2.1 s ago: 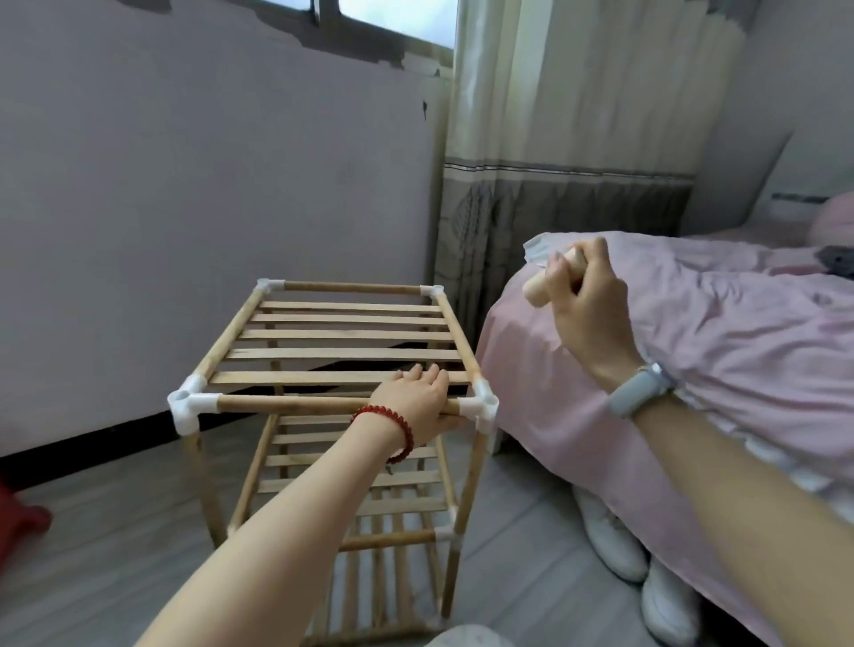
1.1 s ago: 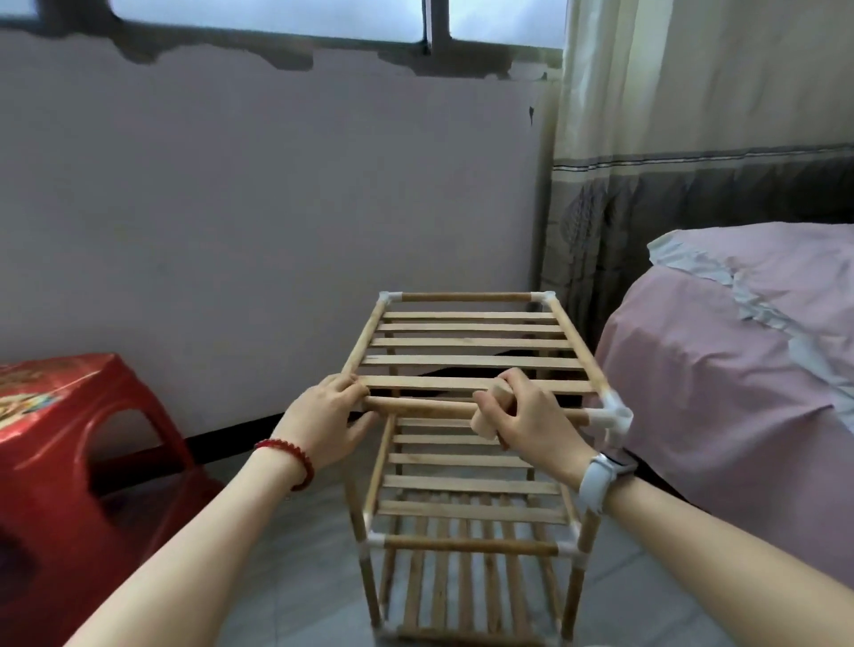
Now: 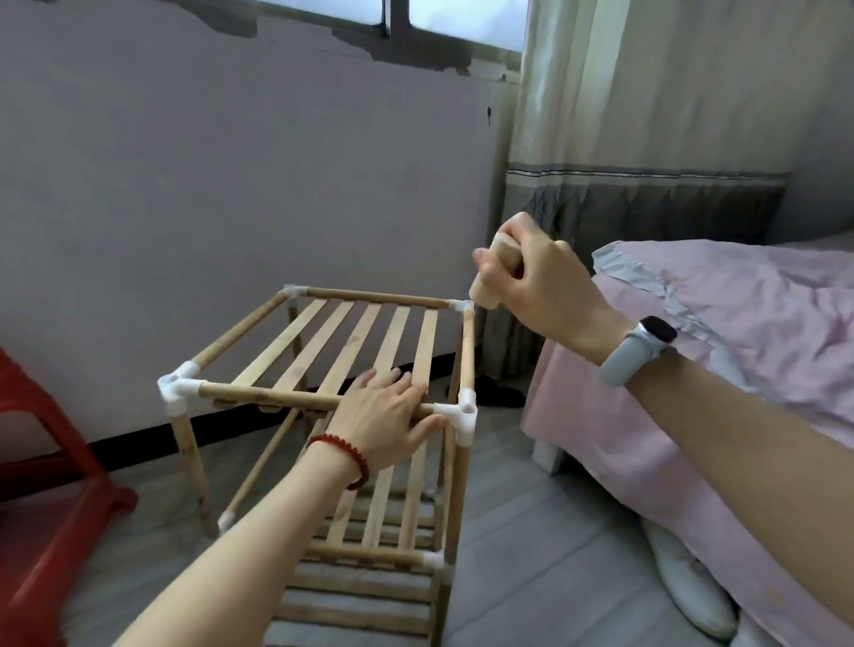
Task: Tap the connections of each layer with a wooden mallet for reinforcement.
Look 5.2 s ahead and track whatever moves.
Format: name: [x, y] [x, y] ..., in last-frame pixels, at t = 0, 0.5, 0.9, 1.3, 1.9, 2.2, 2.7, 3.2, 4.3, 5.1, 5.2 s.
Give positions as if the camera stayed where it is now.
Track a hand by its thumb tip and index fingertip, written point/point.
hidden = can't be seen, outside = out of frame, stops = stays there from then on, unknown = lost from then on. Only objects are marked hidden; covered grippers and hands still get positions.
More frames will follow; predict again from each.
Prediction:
wooden slatted shelf rack: [340, 440] [334, 443] [332, 439] [337, 446] [326, 456] [337, 465] [353, 479] [350, 463] [367, 490] [369, 494] [369, 500]
small wooden mallet: [495, 269] [476, 385] [496, 369] [500, 345] [348, 389] [351, 363] [282, 385] [334, 371] [543, 554] [578, 434] [547, 495]
left hand: [448, 413]/[432, 384] [446, 413]/[433, 397] [441, 407]/[427, 394] [440, 413]/[418, 407] [208, 405]/[168, 361] [222, 434]/[230, 418] [265, 459]/[272, 437] [234, 428]/[246, 443] [505, 510]/[490, 507] [508, 513]/[491, 512] [510, 517]/[493, 516]
right hand: [480, 240]/[500, 244] [444, 386]/[459, 383] [474, 361]/[491, 365] [488, 323]/[502, 329] [328, 376]/[345, 374] [323, 351]/[340, 350] [254, 381]/[279, 374] [315, 361]/[322, 366] [549, 529]/[546, 546] [563, 431]/[574, 436] [532, 490]/[547, 493]

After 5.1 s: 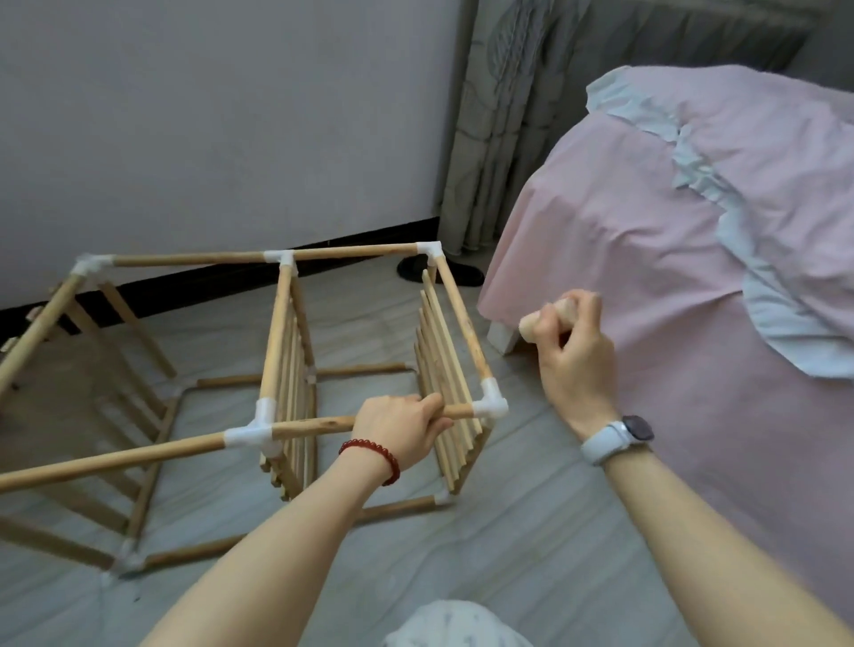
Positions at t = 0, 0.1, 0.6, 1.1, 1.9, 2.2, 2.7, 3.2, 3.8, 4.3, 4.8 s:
wooden slatted shelf rack: [274, 394] [274, 399] [275, 390] [296, 341] [294, 332] [291, 330] [288, 339] [264, 379] [284, 377] [293, 368] [293, 372]
small wooden mallet: [550, 319] [501, 391] [507, 354] [465, 246] [453, 171] [443, 176] [437, 233] [337, 337] [348, 288] [357, 357] [366, 282]
left hand: [452, 410]/[432, 408] [453, 414]/[435, 413] [450, 407]/[432, 410] [395, 256]/[388, 232] [397, 253]/[395, 250] [398, 254]/[396, 252] [397, 259]/[399, 249] [265, 367]/[274, 355] [309, 409]/[296, 410] [320, 406]/[306, 407] [320, 406]/[311, 407]
right hand: [531, 314]/[544, 321] [482, 385]/[500, 389] [497, 344]/[507, 352] [459, 233]/[466, 245] [443, 171]/[454, 174] [437, 169]/[447, 174] [428, 229]/[438, 233] [318, 340]/[335, 327] [328, 278]/[350, 276] [337, 361]/[354, 352] [353, 275]/[365, 281]

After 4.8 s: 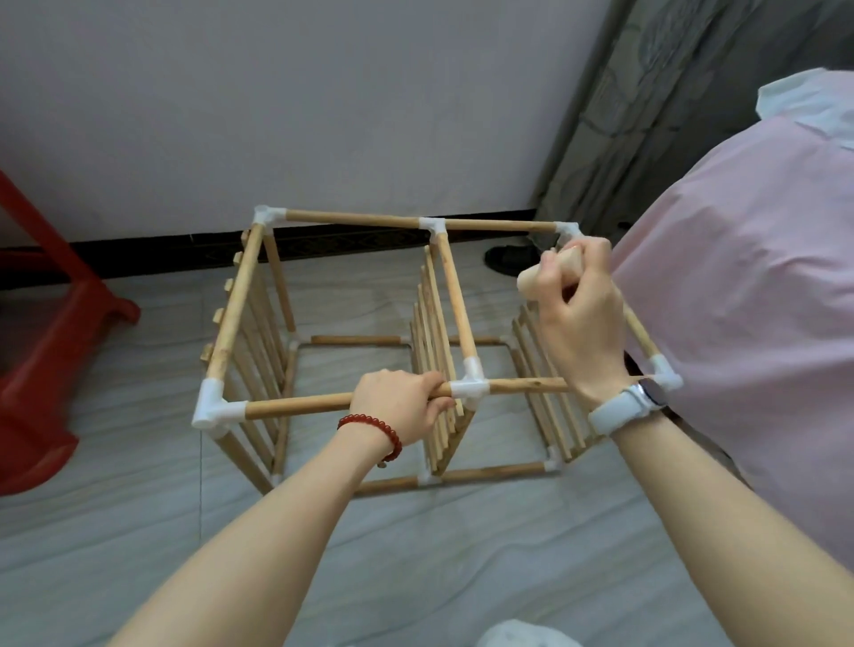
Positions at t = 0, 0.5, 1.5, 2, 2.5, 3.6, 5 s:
wooden slatted shelf rack: [427, 347] [431, 344] [423, 306] [424, 303] [427, 304] [407, 347] [439, 314]
small wooden mallet: [552, 271] [480, 316] [437, 192] [462, 129] [438, 199] [418, 351] [693, 300]
left hand: [454, 386]/[438, 385] [459, 391]/[443, 403] [407, 214]/[411, 216] [406, 214]/[412, 216] [403, 215]/[409, 212] [237, 400]/[247, 416] [560, 416]/[535, 414]
right hand: [543, 261]/[549, 270] [465, 300]/[477, 313] [429, 190]/[445, 193] [451, 130]/[467, 138] [430, 199]/[444, 204] [397, 357]/[422, 349] [692, 285]/[703, 273]

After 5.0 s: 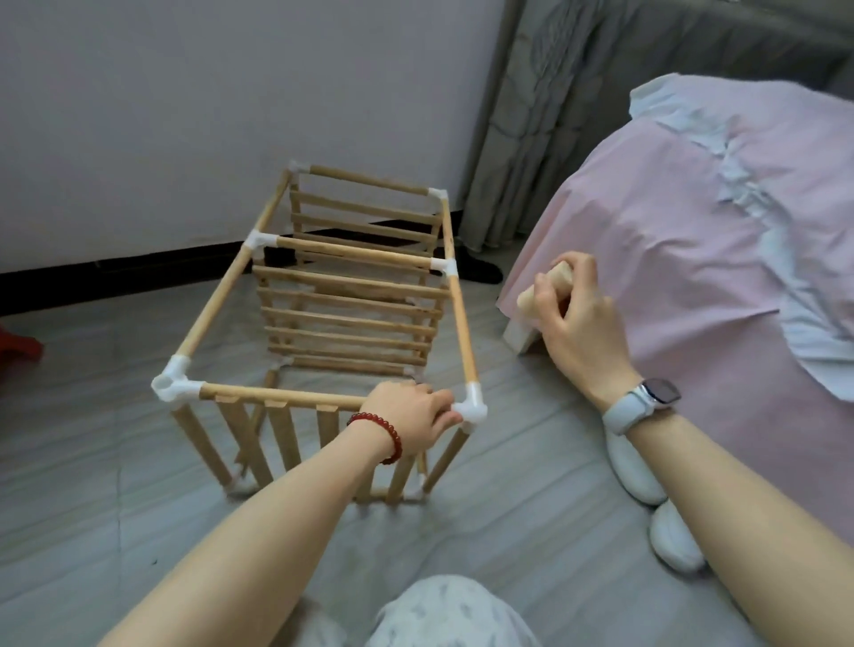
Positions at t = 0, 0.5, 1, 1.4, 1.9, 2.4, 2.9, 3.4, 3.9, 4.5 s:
small wooden mallet: [548, 287] [486, 392] [517, 364] [480, 385] [409, 381] [506, 342] [498, 390] [489, 336] [454, 396] [383, 389]
left hand: [460, 405]/[441, 406] [459, 406]/[437, 409] [462, 403]/[441, 404] [463, 406]/[439, 408] [213, 363]/[216, 369] [341, 461]/[347, 453] [433, 418]/[430, 399] [413, 404]/[418, 391] [415, 400]/[420, 386] [312, 352]/[323, 304]
right hand: [543, 273]/[556, 262] [474, 361]/[490, 352] [506, 357]/[519, 347] [463, 382]/[473, 365] [392, 373]/[397, 387] [487, 335]/[493, 344] [471, 382]/[494, 390] [477, 325]/[489, 329] [433, 394]/[454, 388] [364, 394]/[385, 378]

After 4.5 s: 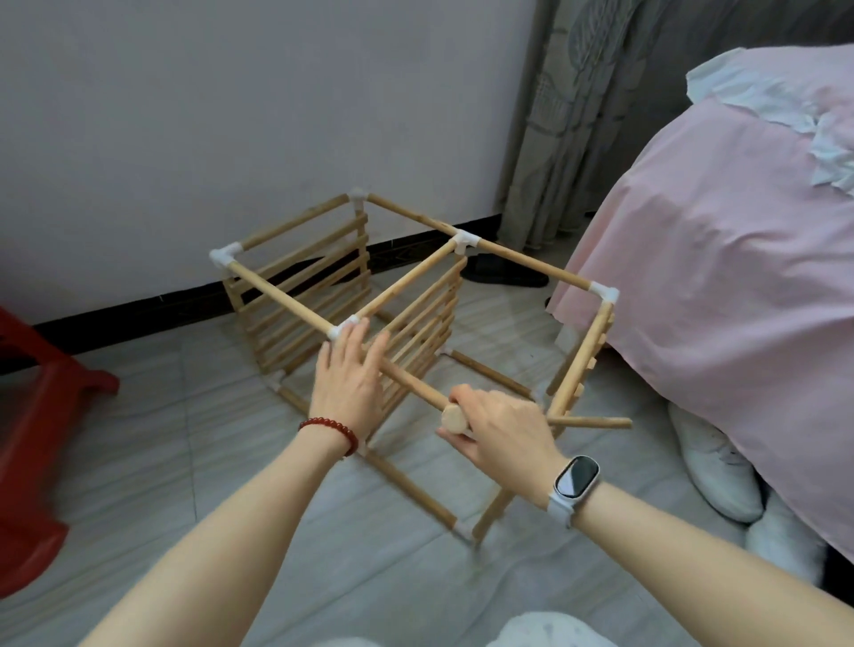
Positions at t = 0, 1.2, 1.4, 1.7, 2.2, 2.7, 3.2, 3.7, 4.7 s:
wooden slatted shelf rack: [407, 340] [366, 381] [351, 368] [346, 391] [346, 380] [346, 381] [345, 385] [344, 386] [321, 385]
small wooden mallet: [458, 419] [469, 248] [440, 260] [428, 277] [539, 187] [521, 261] [473, 256] [323, 269] [131, 245]
left hand: [376, 379]/[384, 331] [354, 260]/[344, 256] [343, 267]/[337, 260] [343, 294]/[340, 288] [441, 283]/[439, 280] [443, 287]/[439, 288] [420, 290]/[426, 277] [273, 293]/[274, 290] [126, 327]/[129, 353]
right hand: [439, 425]/[458, 406] [470, 248]/[464, 211] [439, 258]/[436, 231] [422, 280]/[419, 255] [525, 170]/[547, 177] [504, 260]/[523, 265] [454, 254]/[475, 259] [306, 253]/[328, 247] [111, 242]/[137, 237]

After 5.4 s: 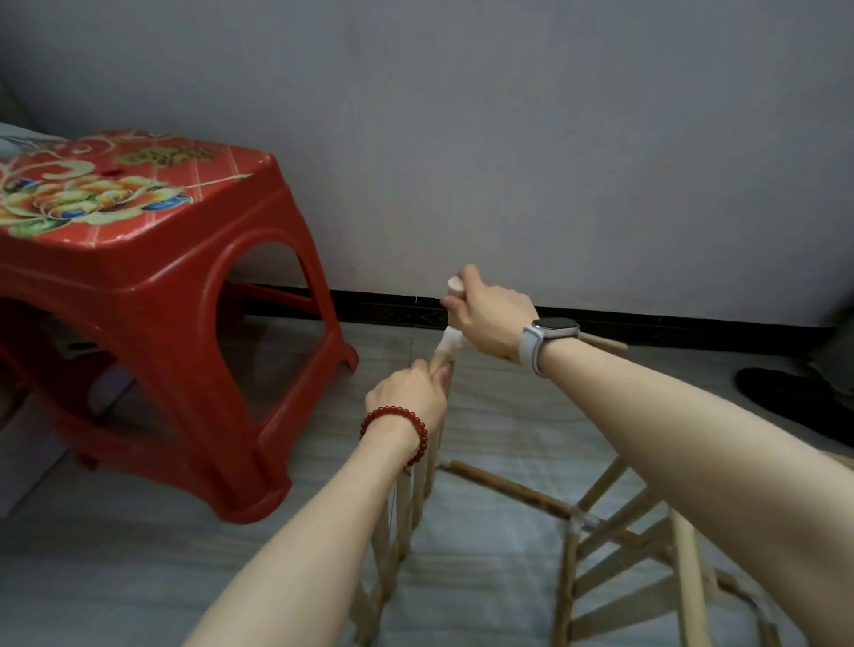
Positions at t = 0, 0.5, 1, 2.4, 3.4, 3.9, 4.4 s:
wooden slatted shelf rack: [600, 520] [661, 632] outside outside outside stops
small wooden mallet: [456, 292] [601, 459] [665, 571] outside outside outside outside
left hand: [441, 356]/[422, 372] [414, 469]/[399, 436] [366, 522]/[339, 468] [633, 629]/[547, 508] outside [709, 565]/[758, 478] [704, 560]/[735, 466]
right hand: [447, 294]/[464, 289] [577, 463]/[593, 455] [637, 584]/[649, 545] outside outside outside outside

